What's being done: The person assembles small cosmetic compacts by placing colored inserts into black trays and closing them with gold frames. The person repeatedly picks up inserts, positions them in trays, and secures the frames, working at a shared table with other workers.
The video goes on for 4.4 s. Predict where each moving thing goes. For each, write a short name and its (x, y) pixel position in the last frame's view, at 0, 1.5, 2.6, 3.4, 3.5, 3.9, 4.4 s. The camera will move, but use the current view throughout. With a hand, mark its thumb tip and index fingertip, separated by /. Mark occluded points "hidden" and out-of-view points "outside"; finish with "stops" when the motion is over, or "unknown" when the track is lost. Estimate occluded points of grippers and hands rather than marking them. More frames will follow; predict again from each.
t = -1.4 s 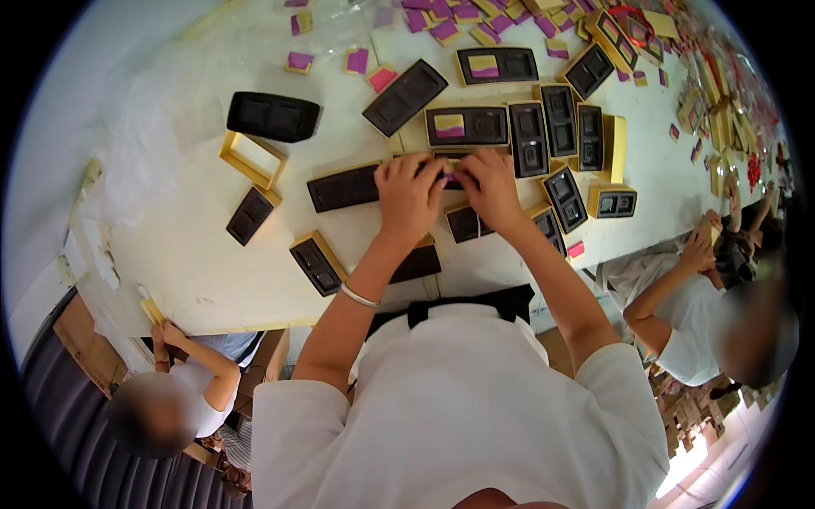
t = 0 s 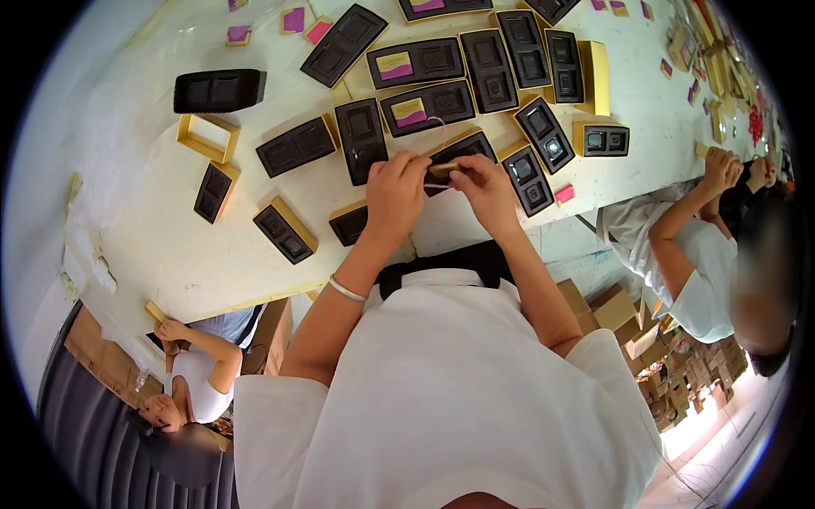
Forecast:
black tray in gold box: (489, 70) (489, 70) (489, 70) (502, 67) (502, 68) (504, 73) (508, 65)
purple and gold insert: hidden hidden (490, 105) (537, 45) (533, 46) (529, 55) (484, 65)
thin pink paper strip: (437, 186) (231, 114) (240, 81) stops
left hand: (427, 172)/(425, 160) (229, 107)/(188, 76) (476, 104)/(469, 72) (474, 88)/(478, 48) (476, 86)/(479, 46) (469, 80)/(488, 35) (473, 88)/(471, 41)
right hand: (451, 176)/(452, 163) (421, 90)/(412, 64) (481, 134)/(483, 101) (538, 35)/(525, 49) (535, 36)/(523, 49) (531, 62)/(529, 48) (481, 81)/(480, 66)

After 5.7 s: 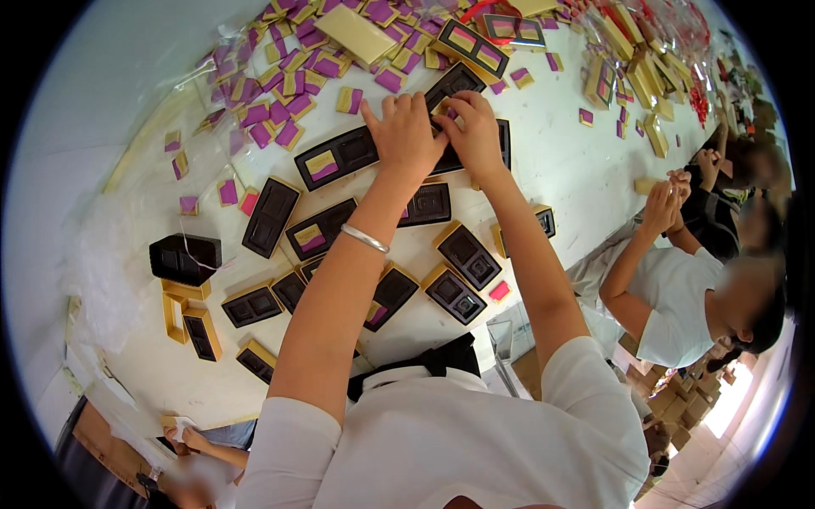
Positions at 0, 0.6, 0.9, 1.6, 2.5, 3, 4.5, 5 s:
black tray in gold box: (451, 157) (451, 157) (451, 157) (438, 157) (432, 154) stops
purple and gold insert: hidden (390, 80) (388, 80) (417, 162) (413, 151) stops
purple and gold insert: (349, 101) (349, 101) (349, 101) (349, 101) (382, 98) (540, 171) (501, 147) (501, 147)
purple and gold insert: hidden hidden hidden hidden hidden (519, 107) (546, 109) (568, 209)
left hand: (439, 135)/(418, 97) (420, 129)/(402, 105) (395, 159)/(374, 130) (400, 165)/(407, 130) (390, 114)/(381, 79) (500, 171)/(485, 117) (488, 171)/(481, 128) (502, 272)/(510, 222)
right hand: (438, 120)/(445, 104) (398, 89)/(410, 83) (398, 89)/(399, 78) (424, 176)/(420, 164) (451, 171)/(459, 153) (546, 168)/(541, 155) (532, 112)/(544, 102) (558, 208)/(561, 190)

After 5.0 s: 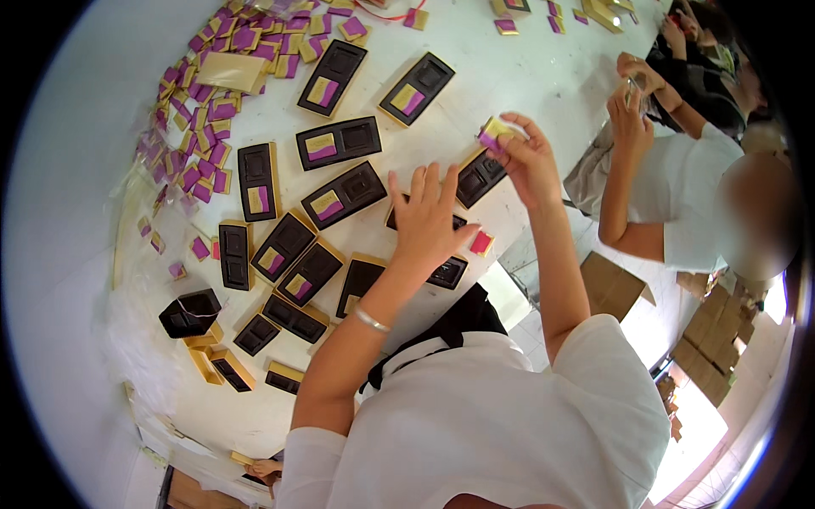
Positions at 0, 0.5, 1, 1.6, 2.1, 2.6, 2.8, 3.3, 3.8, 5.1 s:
black tray in gold box: (283, 246) (283, 246) (283, 246) (283, 246) (283, 246) (283, 246) (283, 246) (283, 246) (283, 246) (290, 229)
black tray in gold box: (480, 177) (470, 151) (462, 141) (432, 144) (432, 144) (432, 144) (432, 144) (432, 144) (432, 144) (474, 76)
black tray in gold box: (427, 225) (440, 224) (440, 224) (440, 224) (448, 186) (454, 177) (434, 174) (427, 181) (427, 181) (471, 124)
black tray in gold box: (443, 271) (443, 271) (443, 271) (443, 271) (443, 271) (443, 271) (443, 271) (443, 271) (447, 259) (512, 129)
purple and gold insert: (497, 135) (458, 168) (447, 157) (425, 151) stops
purple and gold insert: hidden hidden hidden hidden (446, 198) (437, 191) (431, 177) (501, 85) stops
purple and gold insert: hidden hidden hidden hidden hidden hidden hidden hidden (441, 174) (472, 177)
left hand: (471, 223)/(455, 170) (450, 184)/(434, 144) (450, 174)/(436, 136) (373, 216)/(365, 179) (424, 217)/(421, 180) (437, 213)/(422, 178) (438, 202)/(419, 167) (385, 258)/(368, 221) (424, 255)/(444, 226) (376, 213)/(340, 180)
right hand: (503, 135)/(499, 114) (460, 165)/(461, 152) (454, 148)/(454, 138) (304, 38)/(312, 29) (432, 210)/(449, 191) (439, 191)/(440, 188) (417, 155)/(421, 152) (288, 67)/(290, 56) (435, 175)/(450, 168) (433, 126)/(441, 88)

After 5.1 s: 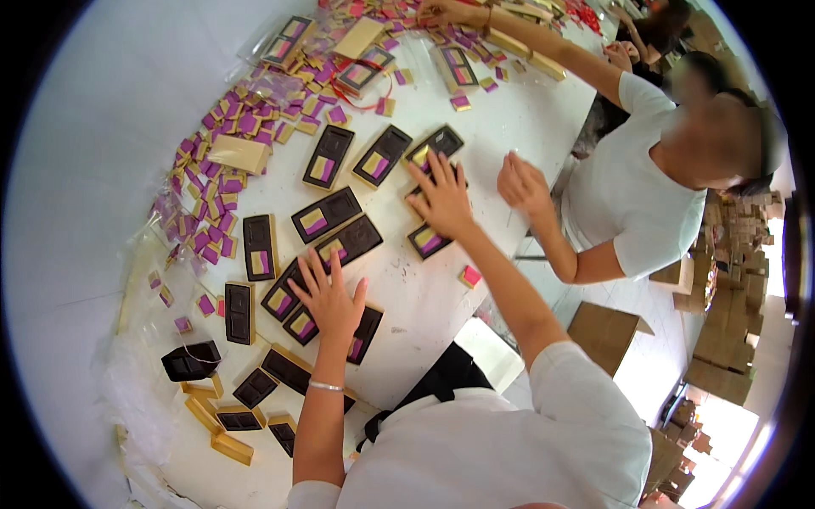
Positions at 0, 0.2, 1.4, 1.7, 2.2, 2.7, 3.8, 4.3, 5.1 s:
black tray in gold box: (308, 319) (326, 298) (336, 288) (339, 287) (347, 283) (358, 273) (349, 233) stops
black tray in gold box: (288, 290) (306, 268) (318, 257) (318, 257) (318, 257) (323, 258) (319, 211) stops
black tray in gold box: (348, 242) (348, 242) (348, 242) (371, 209) (396, 193) (387, 196) stops
black tray in gold box: (326, 214) (326, 214) (326, 214) (326, 214) (362, 169) stops
black tray in gold box: (382, 155) (382, 155) (402, 135) (404, 129) stops
black tray in gold box: (329, 157) (329, 157) (329, 157) (329, 157) (337, 140) (344, 141) stops
black tray in gold box: (434, 150) (441, 140) (490, 114) (490, 114) (490, 114) (490, 114) hidden hidden hidden
black tray in gold box: (437, 193) (469, 156) (469, 156) (469, 156) (469, 156) (469, 156) hidden hidden hidden
purple and gold insert: hidden hidden hidden hidden hidden hidden (199, 268) (182, 348) (194, 372)
left hand: (363, 279)/(331, 250) (383, 253)/(352, 222) (397, 283)/(366, 249) (397, 282)/(367, 247) (365, 310)/(319, 280) (379, 280)/(341, 254) (277, 326)/(244, 309) (273, 319)/(235, 303) (253, 322)/(241, 312)
right hand: (406, 199)/(410, 165) (446, 145)/(453, 121) (389, 174)/(391, 138) (356, 212)/(356, 175) (341, 179)/(329, 150) (281, 223)/(268, 201) (255, 232)/(244, 219) (273, 269)/(259, 280) (279, 314)/(265, 308)

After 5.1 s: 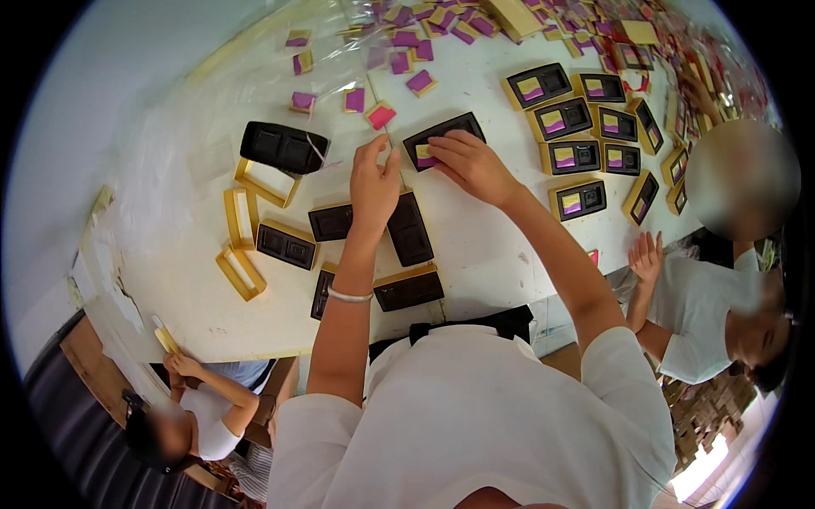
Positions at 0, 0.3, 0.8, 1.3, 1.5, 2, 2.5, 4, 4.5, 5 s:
black tray in gold box: (444, 140) (438, 133) (458, 137) (497, 132) stops
black tray in gold box: (409, 229) (409, 229) (409, 229) (409, 229) (415, 231) (453, 181) (453, 182) (483, 184) stops
black tray in gold box: (334, 223) (334, 223) (334, 223) (334, 223) (334, 223) (334, 223) (334, 223) (421, 172) (429, 166) (429, 166)
purple and gold insert: (427, 155) (417, 139) (481, 136) stops
purple and gold insert: (420, 83) (420, 83) (421, 83) (469, 177) (462, 199) (462, 186) (433, 197) (461, 192) stops
purple and gold insert: hidden hidden hidden hidden hidden hidden hidden (429, 173) (415, 194) (405, 197)
left hand: (400, 152)/(387, 134) (422, 150)/(406, 133) (447, 153)/(435, 134) (399, 232)/(409, 192) (392, 219)/(424, 194) (450, 209)/(420, 176) (446, 210)/(426, 174) (413, 189)/(389, 158) (409, 200)/(401, 183) (418, 207)/(402, 181)
right hand: (442, 164)/(435, 149) (443, 152)/(433, 145) (420, 97)/(420, 73) (481, 172)/(475, 151) (476, 197)/(470, 176) (454, 197)/(467, 180) (451, 198)/(446, 187) (432, 188)/(435, 165) (436, 186)/(424, 187) (425, 188)/(431, 181)

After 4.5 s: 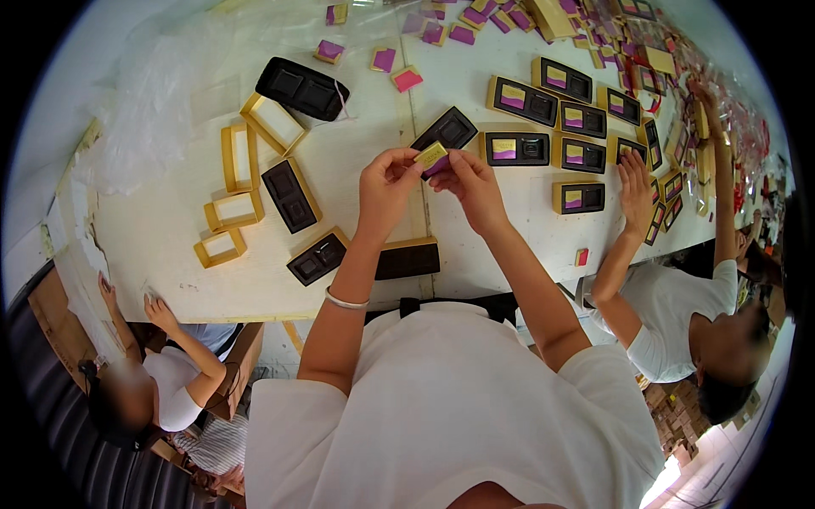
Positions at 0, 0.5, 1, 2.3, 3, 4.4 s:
black tray in gold box: (444, 136) (444, 136) (444, 141) (494, 111) stops
black tray in gold box: (406, 260) (406, 260) (406, 260) (447, 219) (490, 172) (481, 179)
purple and gold insert: (432, 159) (417, 163) (430, 155) (483, 114) stops
purple and gold insert: hidden hidden hidden (467, 168) (487, 171) (471, 181)
left hand: (420, 166)/(414, 149) (424, 177)/(414, 148) (431, 180)/(420, 146) (439, 240)/(436, 199) (471, 198)/(462, 160) (466, 200)/(468, 157)
right hand: (450, 157)/(437, 156) (435, 159)/(442, 154) (433, 160)/(440, 155) (476, 162)/(479, 146) (475, 189)/(481, 177) (480, 182)/(481, 173)

